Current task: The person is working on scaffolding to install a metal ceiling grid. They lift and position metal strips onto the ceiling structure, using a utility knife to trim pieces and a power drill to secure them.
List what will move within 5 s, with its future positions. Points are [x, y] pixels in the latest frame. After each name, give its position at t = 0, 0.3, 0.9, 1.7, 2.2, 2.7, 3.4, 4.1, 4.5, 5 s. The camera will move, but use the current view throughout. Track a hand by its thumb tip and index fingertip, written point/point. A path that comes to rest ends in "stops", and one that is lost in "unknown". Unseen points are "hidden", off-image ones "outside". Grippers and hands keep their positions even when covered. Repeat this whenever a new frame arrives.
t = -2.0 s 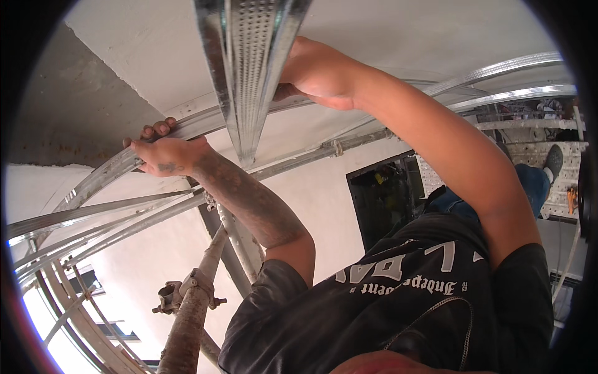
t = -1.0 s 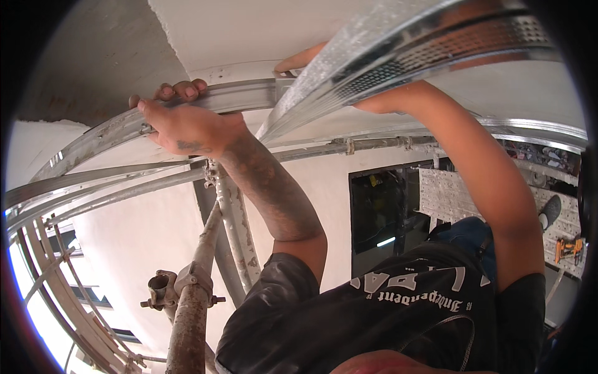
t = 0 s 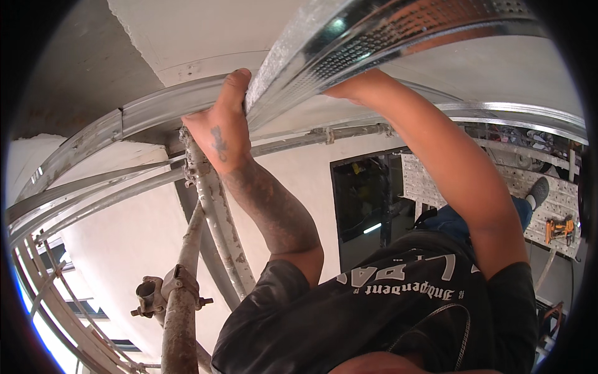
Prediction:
left hand: [240, 70]/[220, 61] [237, 69]/[227, 63] [221, 68]/[213, 57] [215, 78]/[220, 71] [191, 101]/[192, 105] [182, 88]/[190, 96] [183, 84]/[185, 83] [176, 155]/[168, 155] [448, 155]/[443, 145] [436, 87]/[422, 79]
right hand: [274, 78]/[277, 66] [273, 81]/[279, 67] [249, 88]/[233, 70] [248, 90]/[230, 71] [243, 86]/[237, 84] [235, 85]/[248, 82] [367, 109]/[365, 104] [552, 260]/[552, 257] [549, 228]/[553, 228] [577, 214]/[579, 213]

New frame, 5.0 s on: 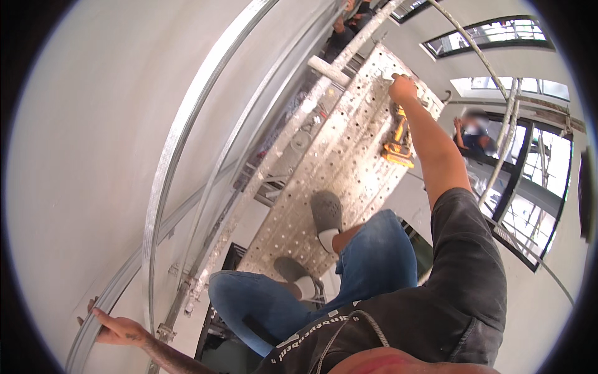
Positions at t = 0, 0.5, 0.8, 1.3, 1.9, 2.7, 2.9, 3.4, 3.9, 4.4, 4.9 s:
small metal bracket: [386, 79] [375, 69] [338, 76] [106, 331] [110, 319] hidden hidden hidden hidden hidden hidden
left hand: [91, 309]/[84, 312] [94, 312]/[80, 305] [88, 275]/[77, 272] [90, 254]/[72, 255] [106, 309]/[91, 301] unknown
right hand: [395, 85]/[394, 79] [380, 73]/[379, 68] [350, 76]/[336, 60] [75, 331]/[65, 316] [101, 333]/[93, 338] unknown

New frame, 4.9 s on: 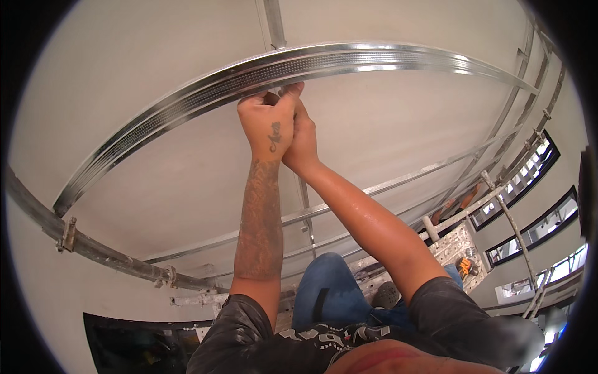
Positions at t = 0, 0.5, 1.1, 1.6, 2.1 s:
small metal bracket: [273, 93] [264, 95] [260, 95] [261, 87] hidden
left hand: [298, 85]/[292, 84] [283, 87]/[275, 80] [285, 86]/[272, 77] [282, 87]/[275, 75] [279, 81]/[260, 76]
right hand: [271, 119]/[280, 95] [281, 66]/[266, 71] [282, 72]/[267, 75] [273, 71]/[253, 72] [251, 61]/[246, 65]

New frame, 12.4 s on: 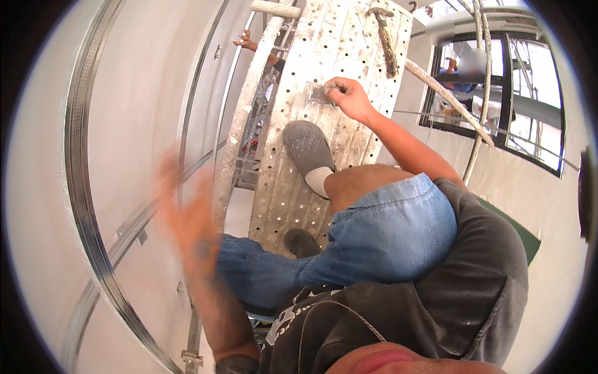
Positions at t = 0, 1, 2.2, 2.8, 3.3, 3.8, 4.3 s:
small metal bracket: [320, 94] [349, 106] [229, 6] [111, 260] [120, 248] [143, 224] [141, 251]
left hand: [200, 196]/[174, 169] [339, 106]/[332, 103] [211, 172]/[168, 146] [163, 260]/[84, 239] [165, 258]/[97, 234] [175, 251]/[120, 213] [146, 265]/[141, 243]
right hand: [326, 91]/[323, 91] [355, 104]/[353, 103] outside [81, 287]/[91, 244] [88, 271]/[103, 226] [122, 223]/[129, 203] [175, 156]/[150, 164]

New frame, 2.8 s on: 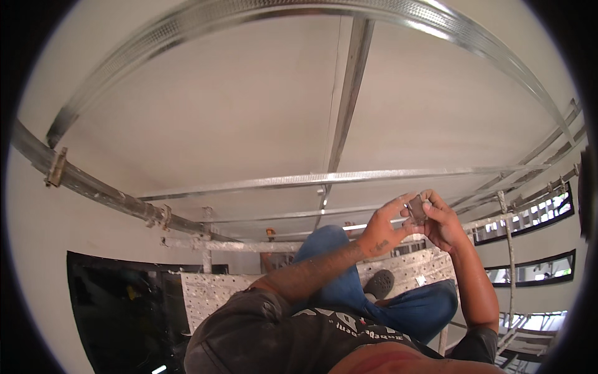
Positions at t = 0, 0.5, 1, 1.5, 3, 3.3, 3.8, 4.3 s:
small metal bracket: [417, 209] [410, 210] [404, 216] [386, 212] [344, 216] [356, 216] [367, 225] [363, 219]
left hand: [416, 229]/[413, 193] [403, 228]/[403, 194] [395, 231]/[398, 201] [380, 214]/[385, 211] [340, 209]/[340, 200] [346, 209]/[350, 204] [370, 224]/[365, 227] [355, 209]/[357, 208]
right hand: [427, 201]/[417, 199] [422, 202]/[410, 200] [415, 211]/[404, 207] [425, 226]/[414, 215] [360, 208]/[353, 204] [368, 213]/[364, 211] [375, 228]/[375, 216] [366, 238]/[371, 214]

